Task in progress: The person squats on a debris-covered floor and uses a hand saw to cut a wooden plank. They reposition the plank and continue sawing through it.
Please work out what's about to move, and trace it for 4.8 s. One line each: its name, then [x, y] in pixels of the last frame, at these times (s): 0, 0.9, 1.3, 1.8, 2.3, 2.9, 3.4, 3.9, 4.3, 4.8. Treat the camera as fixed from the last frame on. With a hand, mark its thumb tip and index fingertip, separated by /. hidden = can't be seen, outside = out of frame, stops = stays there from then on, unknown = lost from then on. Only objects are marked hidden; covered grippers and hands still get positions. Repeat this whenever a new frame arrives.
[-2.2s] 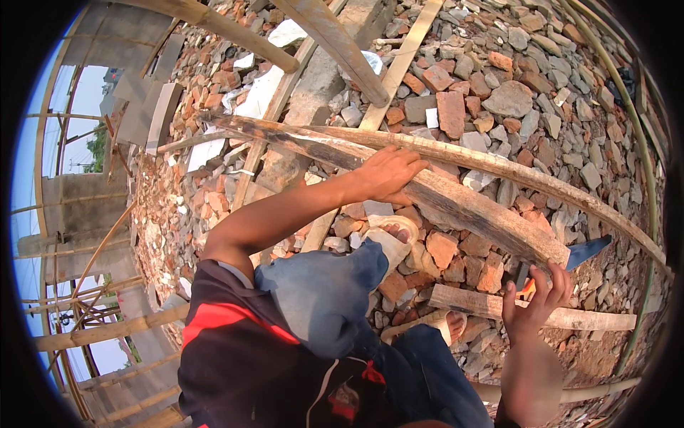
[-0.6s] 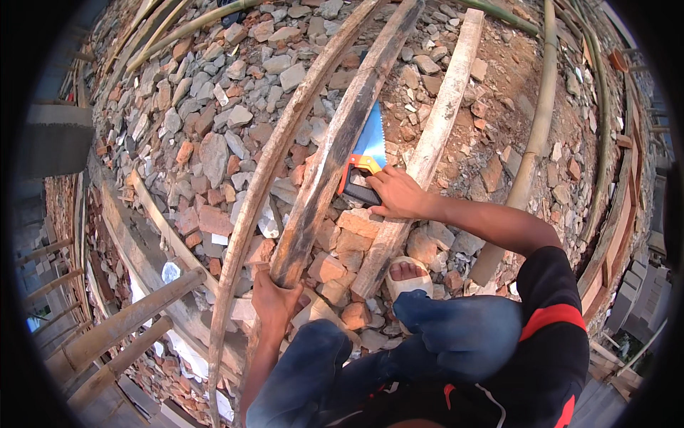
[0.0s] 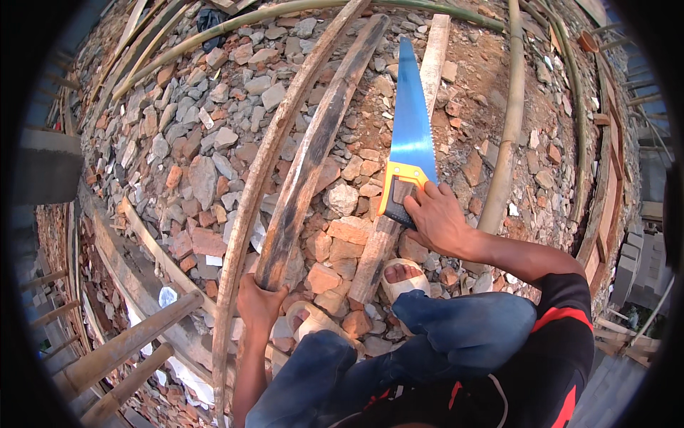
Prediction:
dark weathered wooden plank: [307, 169] [311, 195] [284, 216] stops
short pale wooden plank: [401, 219] [412, 159] [367, 180] [334, 162] [323, 153] [321, 144] [307, 180] [304, 194] [308, 185] [314, 155]
hand saw with orange handle: [411, 144] [463, 141] stops
left hand: [284, 287]/[256, 282] [313, 274]/[284, 268] [273, 275]/[295, 266] [317, 313]/[296, 290] [304, 302]/[275, 279] [287, 291]/[264, 274] [288, 289]/[262, 270] [261, 281]/[268, 276] [271, 273]/[278, 264] [299, 278]/[275, 245]
right hand: [410, 232]/[414, 207] [402, 152]/[416, 156] [374, 150]/[377, 159] [329, 166]/[340, 168] [313, 171]/[324, 170] [308, 176]/[319, 173] [312, 163]/[322, 170] [345, 161]/[352, 161] [390, 158]/[392, 146] [356, 89]/[364, 84]

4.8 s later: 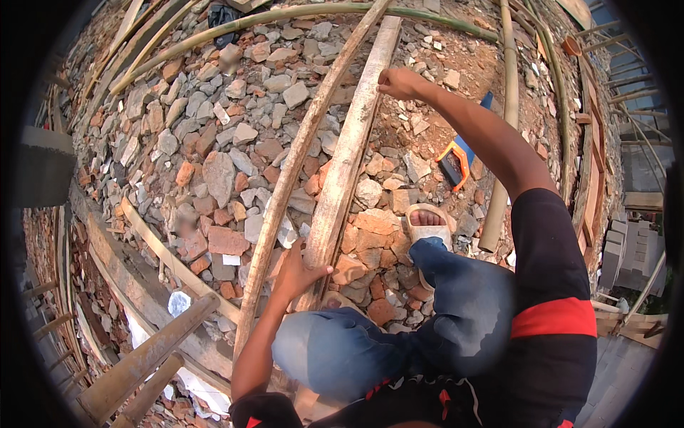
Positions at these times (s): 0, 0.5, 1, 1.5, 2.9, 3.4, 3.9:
short pale wooden plank: [351, 150] [361, 106] [367, 89] [371, 90] [337, 178] [329, 220] [329, 220]
hand saw with orange handle: [464, 148] [464, 148] [464, 148] [464, 148] [466, 137] [483, 178] [412, 278]
left hand: [331, 269]/[301, 239] [325, 269]/[304, 244] [322, 281]/[296, 261] [326, 280]/[301, 258] [327, 247]/[309, 233] [272, 297]/[281, 289] [315, 318]/[291, 307]
right hand: [380, 92]/[384, 88] [390, 43]/[400, 41] [382, 22]/[385, 26] [389, 21]/[395, 24] [454, 167]/[463, 158] [523, 240]/[525, 239] [491, 334]/[487, 302]

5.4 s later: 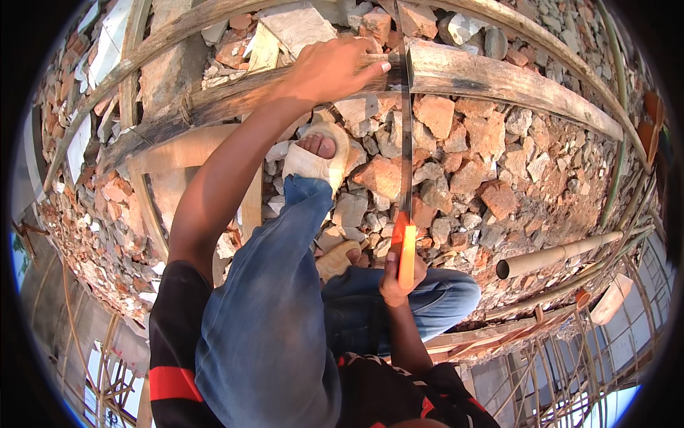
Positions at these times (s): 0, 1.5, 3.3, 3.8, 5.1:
dark weathered wooden plank: [369, 73] [376, 73] [379, 77] [379, 72] [355, 49]
short pale wooden plank: [513, 83] [513, 83] [513, 83] [513, 83] [532, 118]
hand saw with orange handle: [406, 160] [406, 159] [399, 179] [412, 168] [382, 197]
left hand: [381, 69]/[367, 46] [388, 69]/[364, 57] [376, 61]/[353, 66] [376, 54]/[354, 67] [483, 131]/[495, 108]
right hand: [389, 250]/[391, 260] [395, 243]/[393, 251] [388, 261]/[390, 267] [393, 264]/[392, 268] [361, 278]/[364, 277]

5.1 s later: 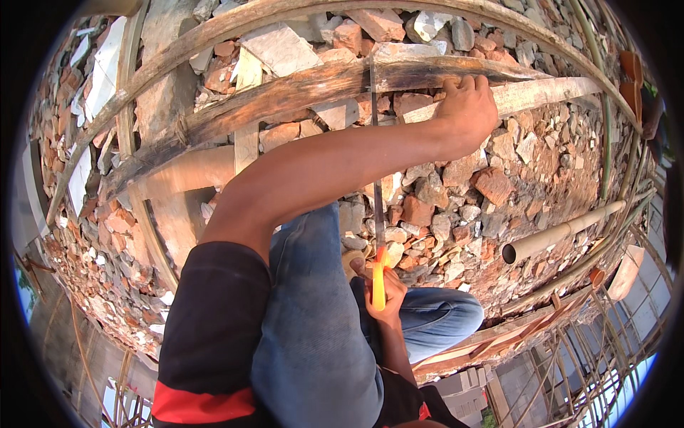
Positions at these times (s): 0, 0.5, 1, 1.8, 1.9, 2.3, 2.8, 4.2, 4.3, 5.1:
short pale wooden plank: [508, 97] [522, 120] [506, 151] [459, 142] [464, 144] [448, 148] [408, 153] [418, 149] [413, 151] [506, 162]
hand saw with orange handle: [378, 203] [347, 151] [350, 147] [363, 195] [366, 195] [372, 195] [379, 184] [431, 192] stops
left hand: [463, 119]/[470, 95] [451, 163]/[459, 117] [437, 184]/[451, 154] [433, 166]/[412, 138] [440, 168]/[418, 136] [412, 181]/[388, 150] [251, 227]/[248, 189] [258, 226]/[256, 192] [259, 228]/[259, 194] [474, 192]/[457, 169]
right hand: [367, 283]/[370, 282] [355, 280]/[360, 277] [347, 268]/[353, 268] [349, 262]/[356, 261] [349, 262]/[358, 262] [353, 261]/[360, 261] [362, 258]/[371, 250] [478, 138]/[455, 127] [479, 134]/[457, 121] [580, 177]/[570, 173]

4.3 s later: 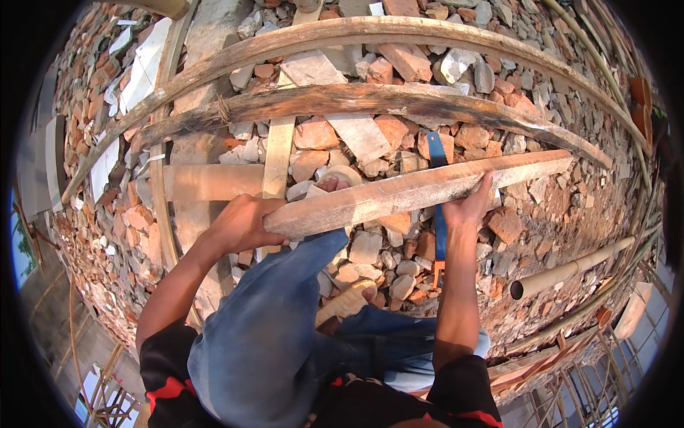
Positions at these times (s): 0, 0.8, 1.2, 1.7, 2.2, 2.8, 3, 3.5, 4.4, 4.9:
short pale wooden plank: [433, 186] [518, 200] [571, 181] [569, 189] stops
orange brick chunk: [395, 221] [395, 221] [395, 221] [395, 221] [395, 221] [395, 221] [395, 221] [395, 221] [347, 199] [347, 204]
left hand: [282, 245]/[284, 213] [487, 228]/[471, 206] [535, 195]/[533, 177] [472, 183]/[475, 165] [464, 161]/[465, 143] [246, 293]/[240, 284] [248, 293]/[245, 284] [211, 253]/[191, 240] [215, 257]/[194, 244] [224, 240]/[212, 227]
right hand: [494, 173]/[474, 160] [589, 213]/[580, 210] [496, 226]/[514, 218] [482, 227]/[509, 210] [481, 218]/[509, 196] [479, 213]/[506, 197] [476, 220]/[506, 200] [498, 226]/[508, 217] [364, 200]/[369, 166] [358, 213]/[348, 180]

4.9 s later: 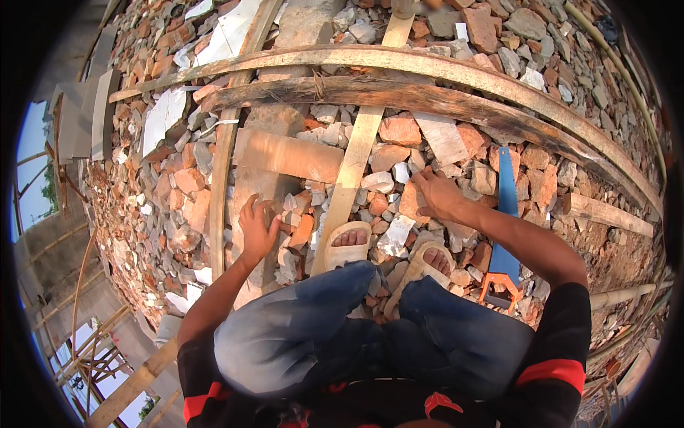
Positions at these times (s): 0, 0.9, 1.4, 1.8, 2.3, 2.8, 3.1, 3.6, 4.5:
dark weathered wooden plank: [438, 101] [438, 101] [414, 95] [417, 93] [409, 82] [405, 86] [405, 96] [408, 122] [437, 126]
orange brick chunk: [415, 201] [321, 177] [270, 136] [264, 115] [248, 105] [276, 114] [252, 116] [253, 133] hidden
left hand: [277, 220]/[267, 204] [330, 187]/[323, 172] [265, 130]/[273, 140] [255, 100]/[252, 107] [259, 114]/[238, 97] [284, 131]/[255, 110] [268, 118]/[234, 111] [267, 131]/[236, 130] [369, 145]/[379, 96]
right hand: [420, 214]/[416, 181] [409, 113]/[399, 84] [420, 113]/[410, 76] [426, 112]/[416, 73] [429, 103]/[421, 64] [430, 110]/[421, 71] [427, 117]/[418, 79] [409, 137]/[410, 99] [476, 282]/[492, 272]

